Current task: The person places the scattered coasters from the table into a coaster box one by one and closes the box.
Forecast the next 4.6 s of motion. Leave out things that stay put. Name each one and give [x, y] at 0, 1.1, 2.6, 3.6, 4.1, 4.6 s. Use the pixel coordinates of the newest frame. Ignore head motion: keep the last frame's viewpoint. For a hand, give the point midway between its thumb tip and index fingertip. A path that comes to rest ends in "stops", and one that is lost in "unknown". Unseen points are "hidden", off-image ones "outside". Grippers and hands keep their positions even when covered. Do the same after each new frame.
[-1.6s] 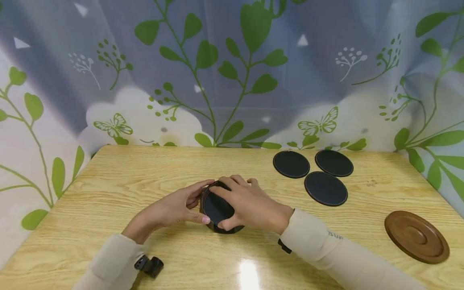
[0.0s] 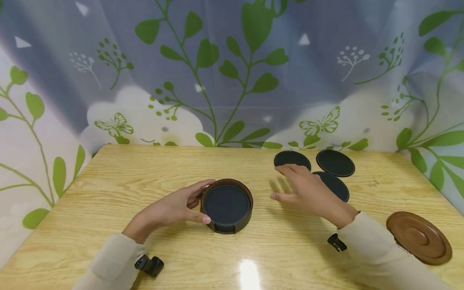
round black coaster: [328, 187] [326, 189] [320, 193] [273, 185] [239, 191] [226, 203]
right hand: [271, 179] [308, 181] [301, 186] [258, 181] [226, 189] [214, 200]

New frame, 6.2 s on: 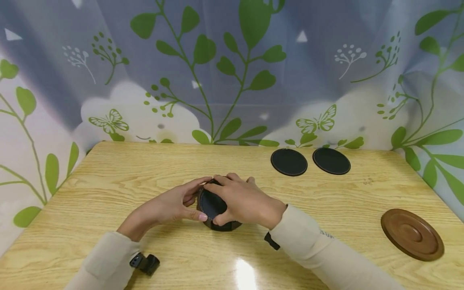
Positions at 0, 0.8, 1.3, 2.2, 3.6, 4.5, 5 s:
round black coaster: [331, 160] [331, 160] [331, 160] [331, 160] [330, 161] [327, 162] [301, 163]
right hand: [209, 199] [230, 185] [272, 172] [312, 156] [315, 157] [310, 157] [286, 159]

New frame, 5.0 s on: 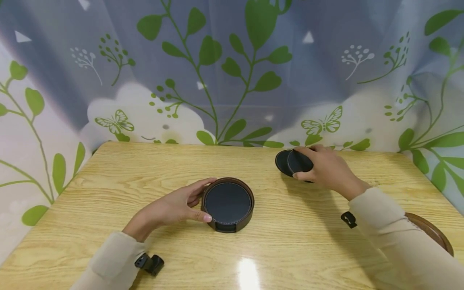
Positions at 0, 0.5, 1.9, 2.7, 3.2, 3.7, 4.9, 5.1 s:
round black coaster: [307, 165] [279, 172] [225, 201] stops
right hand: [291, 161] [267, 169] [215, 200] [215, 200] [217, 199] [226, 190] [274, 164] [276, 163]

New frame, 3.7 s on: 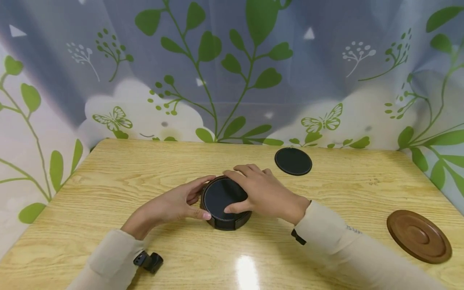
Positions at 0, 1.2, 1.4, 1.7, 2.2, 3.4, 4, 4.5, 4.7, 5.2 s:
round black coaster: [293, 161] [292, 162] [292, 162] [292, 161] [292, 164] [271, 171] [245, 182] [229, 192] [225, 194] [224, 199]
right hand: [225, 188] [274, 161] [275, 160] [275, 160] [276, 161] [257, 170] [233, 183] [216, 194] [214, 197] [212, 201]

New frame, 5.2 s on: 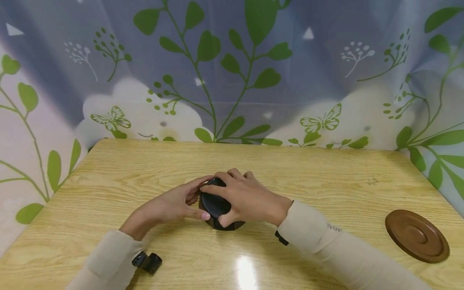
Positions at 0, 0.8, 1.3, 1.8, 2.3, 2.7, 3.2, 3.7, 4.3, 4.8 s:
round brown wooden lid: [418, 236] [418, 236] [418, 236] [418, 236] [418, 236] [418, 236] [418, 236] [418, 236] [415, 236] [385, 225]
right hand: [211, 201] [213, 200] [215, 199] [220, 196] [269, 189] [305, 195] [354, 204] [380, 215] [383, 218] [356, 212]

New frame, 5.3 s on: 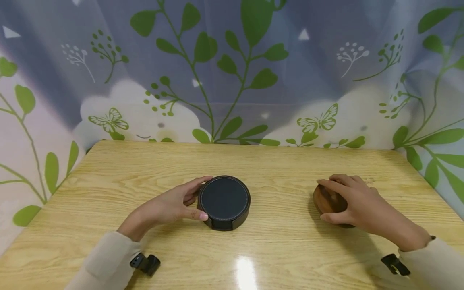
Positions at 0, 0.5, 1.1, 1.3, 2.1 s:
round brown wooden lid: [338, 205] [286, 194] [234, 194] [229, 195] [222, 199]
right hand: [314, 196] [266, 186] [218, 188] [212, 189] [205, 192]

